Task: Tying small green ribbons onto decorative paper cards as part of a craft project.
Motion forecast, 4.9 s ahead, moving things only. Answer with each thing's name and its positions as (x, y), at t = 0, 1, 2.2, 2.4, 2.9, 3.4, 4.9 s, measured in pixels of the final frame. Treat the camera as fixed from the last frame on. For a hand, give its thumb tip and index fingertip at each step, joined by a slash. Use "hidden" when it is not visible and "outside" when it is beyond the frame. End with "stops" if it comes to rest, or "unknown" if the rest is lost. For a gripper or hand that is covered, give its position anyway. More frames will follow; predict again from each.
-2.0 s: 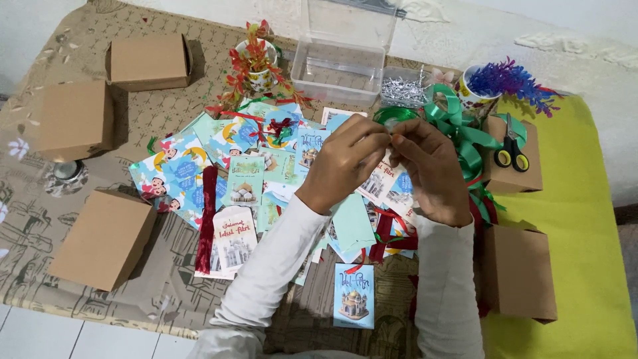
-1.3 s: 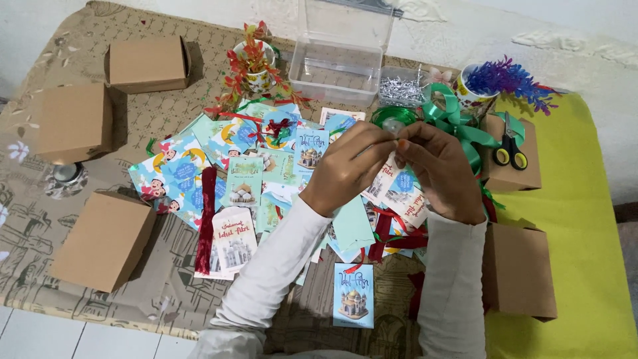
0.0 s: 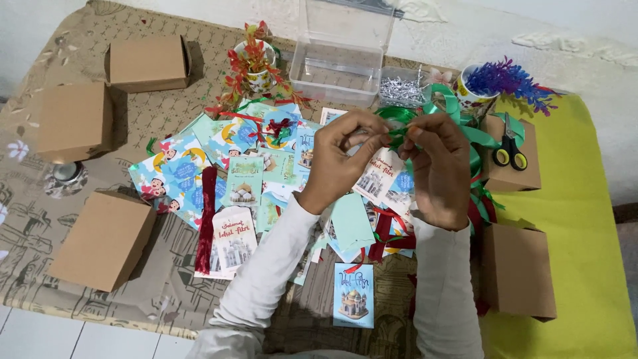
small green ribbon piece: (397, 133) (385, 138) (385, 130) (385, 135) (388, 138) (387, 140) (385, 143)
left hand: (388, 133)/(391, 128) (383, 143)/(380, 119) (383, 132)/(379, 112) (383, 138)/(379, 118) (387, 141)/(388, 130) (387, 141)/(387, 135) (381, 145)/(383, 140)
right hand: (415, 129)/(410, 128) (390, 139)/(388, 140) (391, 130)/(389, 130) (398, 128)/(393, 135) (402, 130)/(395, 136) (418, 124)/(414, 131) (395, 137)/(390, 138)

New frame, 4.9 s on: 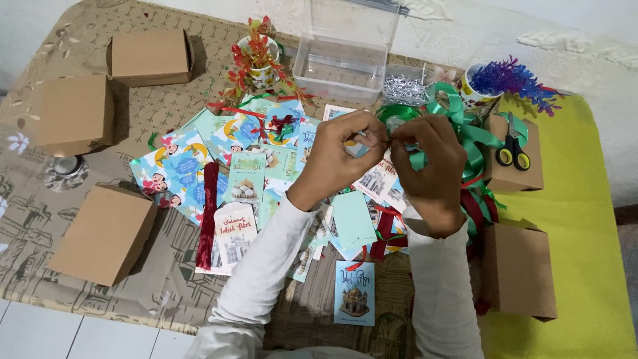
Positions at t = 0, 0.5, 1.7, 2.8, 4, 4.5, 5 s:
small green ribbon piece: (389, 141) (386, 140) (380, 144) (386, 137) (390, 126) (383, 128) (381, 129)
left hand: (385, 143)/(387, 138) (383, 142)/(384, 136) (383, 143)/(384, 156) (373, 124)/(380, 124) (383, 123)/(386, 124) (377, 130)/(380, 124) (378, 135)/(375, 130)
right hand: (399, 135)/(394, 136) (443, 125)/(436, 126) (446, 127)/(443, 109) (390, 144)/(392, 144) (403, 125)/(399, 128) (393, 134)/(395, 131) (392, 137)/(395, 132)

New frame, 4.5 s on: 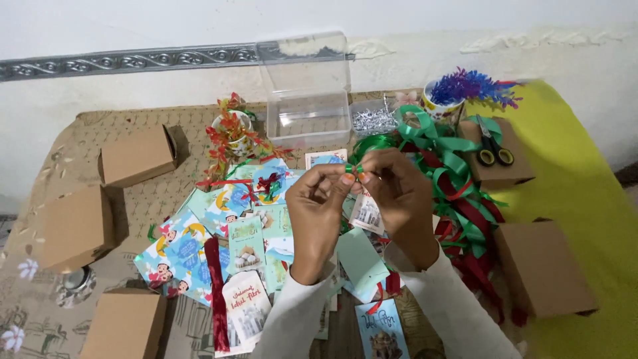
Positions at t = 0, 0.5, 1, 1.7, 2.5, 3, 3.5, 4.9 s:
small green ribbon piece: (354, 170) (351, 172) (354, 167) (352, 176) (354, 179) (360, 178) (355, 182) (365, 176)
left hand: (349, 173)/(351, 167) (350, 179)/(345, 174) (350, 172)/(348, 165) (350, 180)/(353, 167) (360, 187)/(356, 173) (356, 181)/(357, 171) (351, 182)/(352, 174) (359, 181)/(360, 172)
right hand: (364, 173)/(365, 170) (363, 177)/(364, 172) (364, 171)/(362, 165) (364, 169)/(349, 173) (363, 172)/(358, 176) (362, 179)/(358, 170) (361, 175)/(356, 178) (364, 172)/(364, 173)

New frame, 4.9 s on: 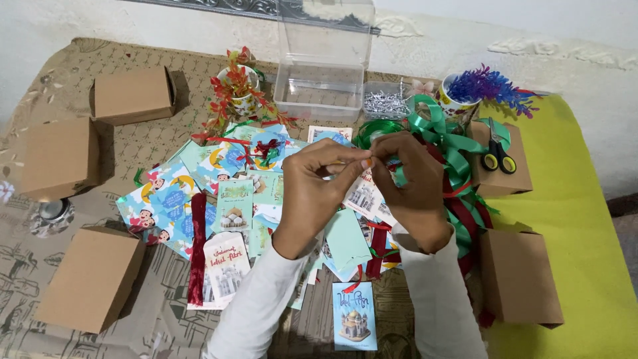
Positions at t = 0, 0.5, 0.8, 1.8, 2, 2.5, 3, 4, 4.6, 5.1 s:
small green ribbon piece: (373, 158) (374, 160) (378, 159) (384, 160) (388, 161) (387, 160) (391, 164) (394, 161) (387, 156) (390, 157)
left hand: (366, 161)/(370, 152) (368, 165)/(373, 154) (369, 162)/(379, 159) (375, 164)/(388, 167) (378, 168)/(391, 170) (379, 169)/(389, 170) (384, 173)/(394, 176) (378, 169)/(388, 172) (380, 164)/(386, 164) (379, 166)/(389, 165)
right hand: (372, 153)/(372, 154) (372, 160)/(379, 163) (384, 156)/(385, 155) (392, 160)/(390, 157) (394, 162)/(389, 157) (387, 164)/(384, 159) (396, 164)/(390, 161) (396, 163)/(395, 154) (395, 154)/(394, 154) (397, 154)/(401, 157)

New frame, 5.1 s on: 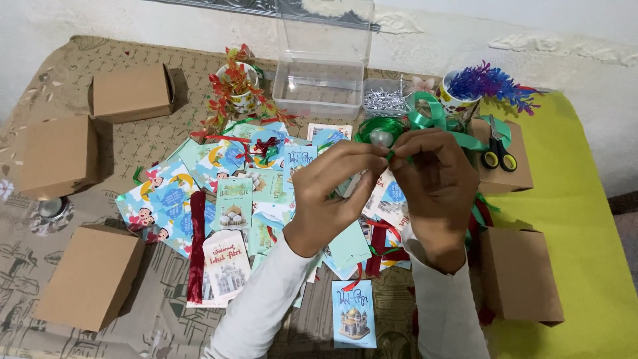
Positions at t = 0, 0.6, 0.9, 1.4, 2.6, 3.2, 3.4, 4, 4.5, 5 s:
small green ribbon piece: (390, 155) (387, 158) (394, 160) (401, 167) (327, 151) (362, 158) (345, 160) (359, 148) (363, 137) (368, 139)
left hand: (379, 164)/(388, 163) (376, 164)/(389, 169) (383, 172)/(396, 175) (389, 177)/(405, 179) (346, 142)/(350, 129) (350, 160)/(355, 166) (338, 143)/(347, 157) (334, 128)/(343, 138) (357, 142)/(361, 136) (366, 148)/(358, 145)
right hand: (397, 151)/(401, 154) (401, 158)/(401, 160) (404, 156)/(411, 150) (408, 156)/(426, 149) (401, 155)/(400, 146) (389, 154)/(377, 158) (368, 176)/(366, 182) (379, 152)/(376, 159) (375, 142)/(374, 135) (376, 140)/(380, 138)

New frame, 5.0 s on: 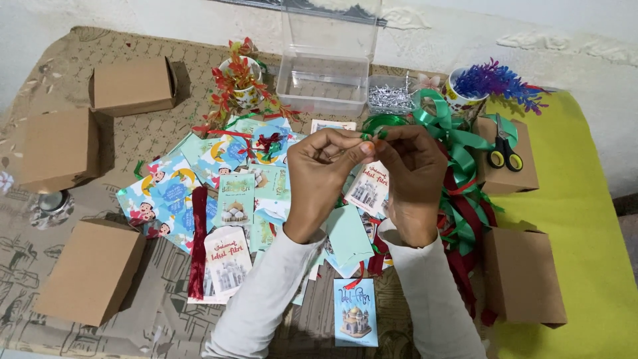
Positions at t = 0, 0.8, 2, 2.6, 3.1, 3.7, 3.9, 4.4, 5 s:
small green ribbon piece: (374, 137) (369, 139) (366, 149) (377, 151) (372, 155) (362, 160) (363, 162) (370, 159) (373, 153)
left hand: (372, 146)/(363, 143) (363, 140)/(362, 132) (372, 159)/(369, 141) (373, 156)/(376, 144) (366, 153)/(372, 145) (356, 160)/(362, 151) (356, 159)/(362, 149) (371, 162)/(371, 150) (369, 157)/(374, 146)
right hand: (381, 138)/(386, 136) (374, 142)/(378, 139) (378, 143)/(375, 146) (374, 150)/(379, 138) (375, 152)/(379, 151) (370, 155)/(368, 160) (373, 154)/(366, 162) (376, 156)/(374, 155) (378, 153)/(377, 158)

